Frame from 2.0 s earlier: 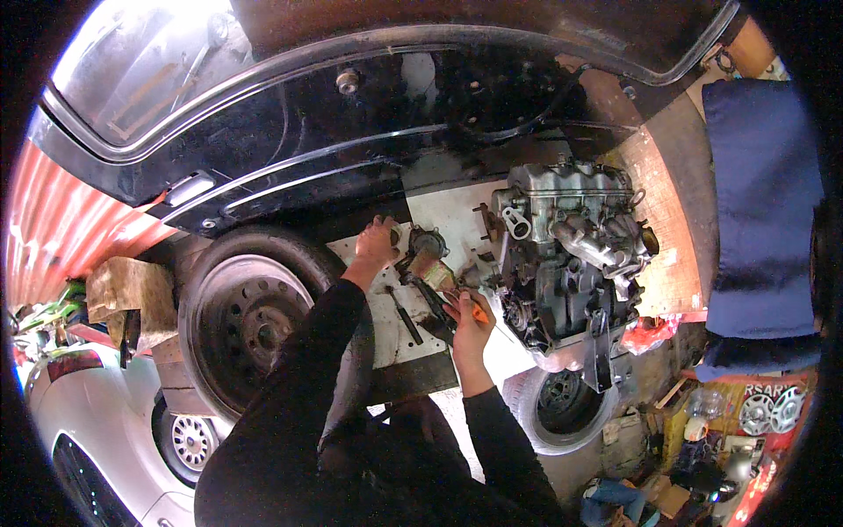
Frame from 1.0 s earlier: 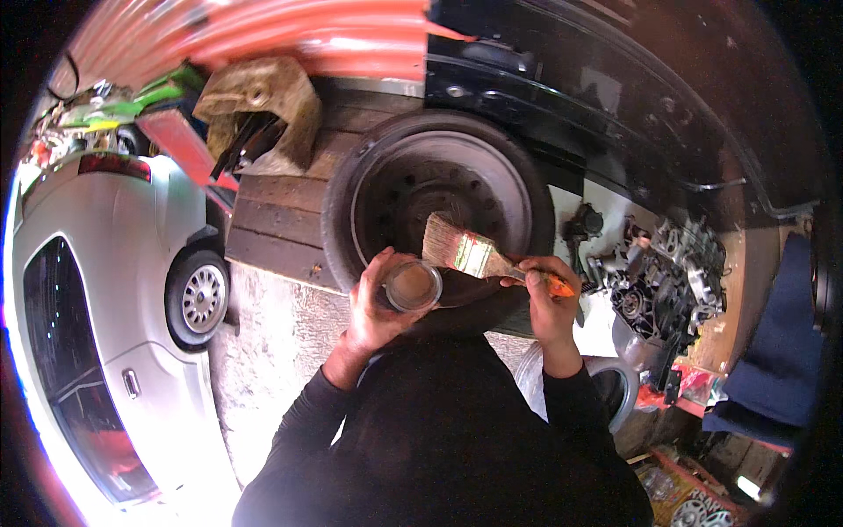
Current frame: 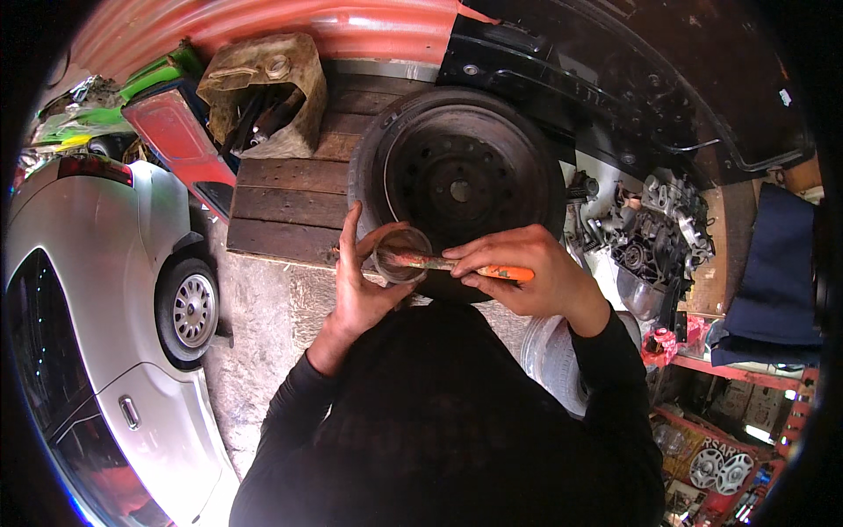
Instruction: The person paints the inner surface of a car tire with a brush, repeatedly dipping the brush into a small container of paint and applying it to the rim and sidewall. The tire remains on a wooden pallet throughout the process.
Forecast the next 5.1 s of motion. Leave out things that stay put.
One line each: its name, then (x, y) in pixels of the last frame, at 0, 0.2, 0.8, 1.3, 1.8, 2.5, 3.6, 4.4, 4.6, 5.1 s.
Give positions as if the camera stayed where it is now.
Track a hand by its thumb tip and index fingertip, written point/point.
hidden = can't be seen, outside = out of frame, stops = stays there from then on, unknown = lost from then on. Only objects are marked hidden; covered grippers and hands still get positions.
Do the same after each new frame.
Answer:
paintbrush with orange handle: (454, 266) (452, 270) (441, 269) (441, 266) (445, 261) (461, 240) (457, 238) (454, 232) (459, 214) (475, 254)
small clear plastic cup: (402, 257) (407, 263) (408, 270) (405, 267) (402, 264) (382, 257) (378, 247) (374, 249) (348, 247) (321, 243)
right hand: (470, 283)/(459, 273) (465, 285)/(453, 275) (454, 284)/(440, 274) (457, 282)/(443, 270) (457, 274)/(444, 263) (489, 244)/(483, 238) (494, 210)/(488, 219) (497, 202)/(490, 213) (498, 198)/(486, 204) (494, 251)/(489, 256)

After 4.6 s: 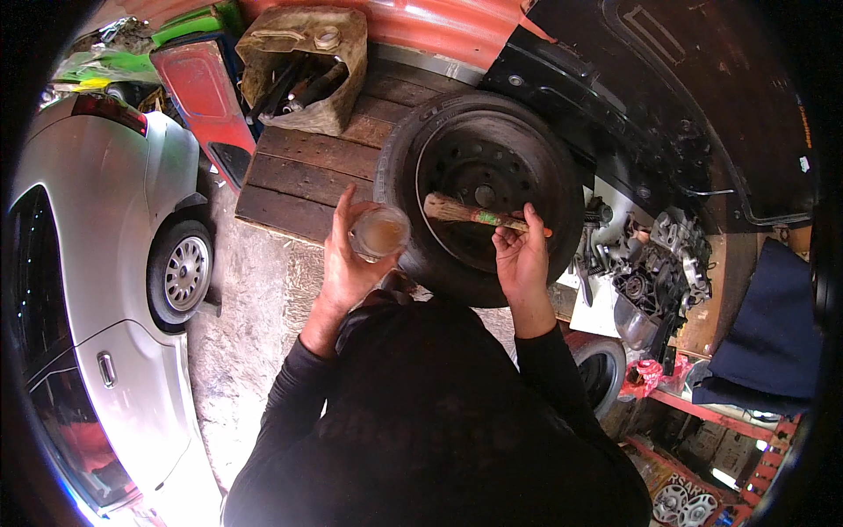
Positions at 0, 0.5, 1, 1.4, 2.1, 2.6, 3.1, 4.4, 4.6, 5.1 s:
paintbrush with orange handle: (490, 219) (490, 261) (502, 273) (511, 245) (503, 234) (499, 212) (488, 231) (462, 204) (457, 198) (461, 211)
small clear plastic cup: (381, 233) (339, 225) (334, 214) (333, 212) (344, 212) stops
left hand: (396, 249)/(352, 183) (345, 236)/(329, 196) (341, 223)/(328, 195) (340, 223)/(324, 195) (355, 215)/(340, 188) (392, 217)/(380, 197) stops
right hand: (530, 210)/(518, 214) (509, 261)/(502, 265) (521, 278)/(515, 281) (530, 258)/(526, 251) (529, 241)/(523, 237) (522, 214)/(514, 211) (496, 224)/(490, 225) (461, 205)/(459, 204) (451, 197)/(451, 196) (449, 203)/(458, 208)

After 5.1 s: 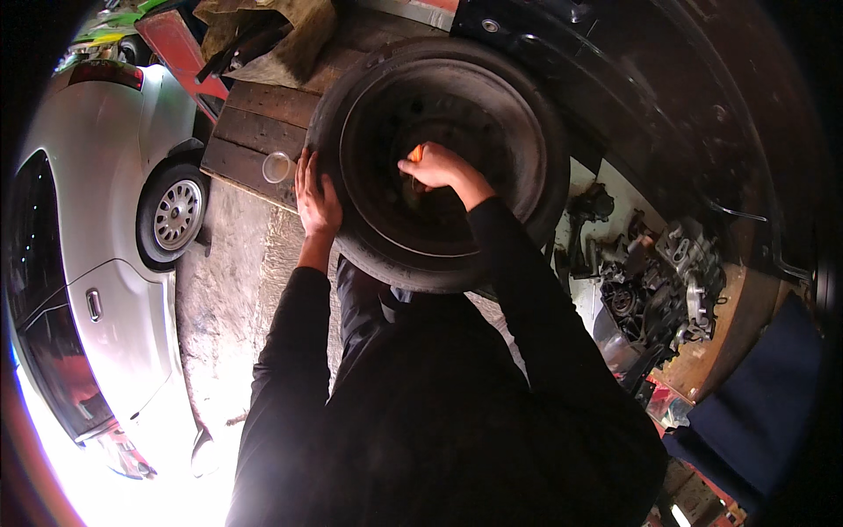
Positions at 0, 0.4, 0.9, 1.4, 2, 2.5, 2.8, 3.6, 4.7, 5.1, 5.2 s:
paintbrush with orange handle: (415, 175) (422, 137) (411, 166) (406, 157) (413, 181) (407, 167) (407, 172) (399, 156) (426, 107) (391, 145) (396, 167)
right hand: (399, 165)/(415, 171) (426, 132)/(419, 133) (401, 153)/(404, 157) (403, 148)/(406, 158) (407, 175)/(406, 178) (400, 168)/(403, 168) (401, 162)/(402, 165) (395, 151)/(390, 153) (437, 94)/(426, 98) (393, 142)/(389, 152) (396, 153)/(396, 158)

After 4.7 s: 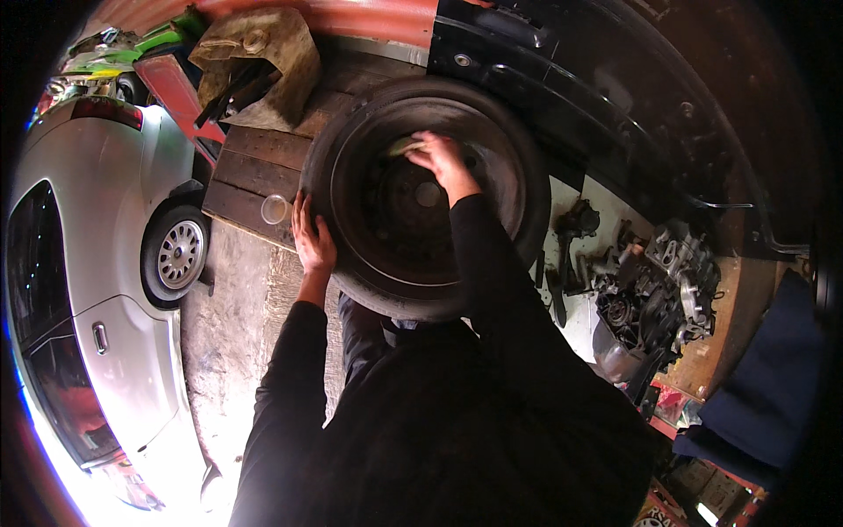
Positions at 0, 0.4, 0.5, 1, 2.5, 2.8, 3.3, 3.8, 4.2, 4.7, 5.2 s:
paintbrush with orange handle: (411, 145) (381, 184) (387, 205) (397, 177) (416, 235) (476, 210) (423, 244) (466, 218) (476, 168) (481, 209) (448, 246)
right hand: (421, 132)/(411, 136) (382, 181)/(380, 190) (386, 191)/(386, 195) (389, 167)/(389, 175) (420, 243)/(413, 235) (467, 215)/(469, 209) (423, 250)/(418, 244) (468, 225)/(461, 219) (478, 173)/(469, 167) (484, 209)/(477, 205) (448, 250)/(444, 246)

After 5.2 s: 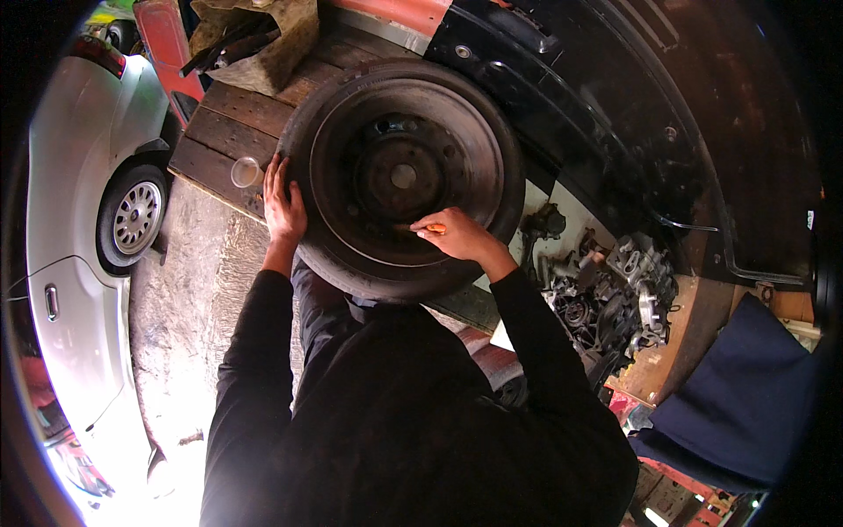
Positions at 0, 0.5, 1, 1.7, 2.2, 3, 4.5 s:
paintbrush with orange handle: (419, 229) (420, 229) (475, 168) (458, 178) (461, 185) (462, 194) (421, 189)
right hand: (419, 233)/(414, 229) (413, 237)/(413, 232) (475, 162)/(478, 162) (464, 163)/(464, 171) (457, 180)/(461, 181) (459, 196)/(462, 193) (421, 180)/(422, 180)

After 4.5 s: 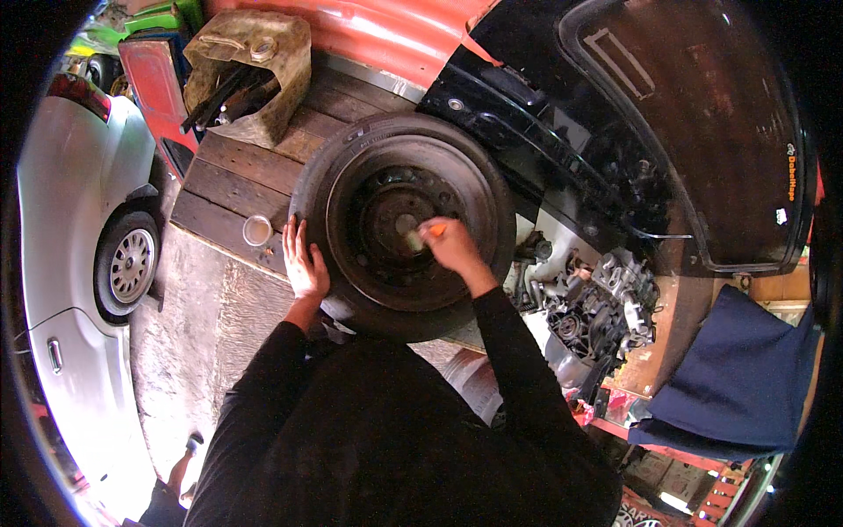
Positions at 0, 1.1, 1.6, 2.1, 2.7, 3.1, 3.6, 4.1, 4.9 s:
paintbrush with orange handle: (423, 236) (434, 198) (415, 194) (403, 200) (377, 219) (368, 228) (386, 249) (393, 239) (397, 192)
right hand: (423, 228)/(423, 227) (426, 200)/(429, 200) (411, 184)/(417, 184) (401, 199)/(401, 197) (368, 219)/(373, 219) (360, 228)/(362, 226) (390, 259)/(390, 256) (389, 242)/(391, 239) (401, 176)/(403, 181)

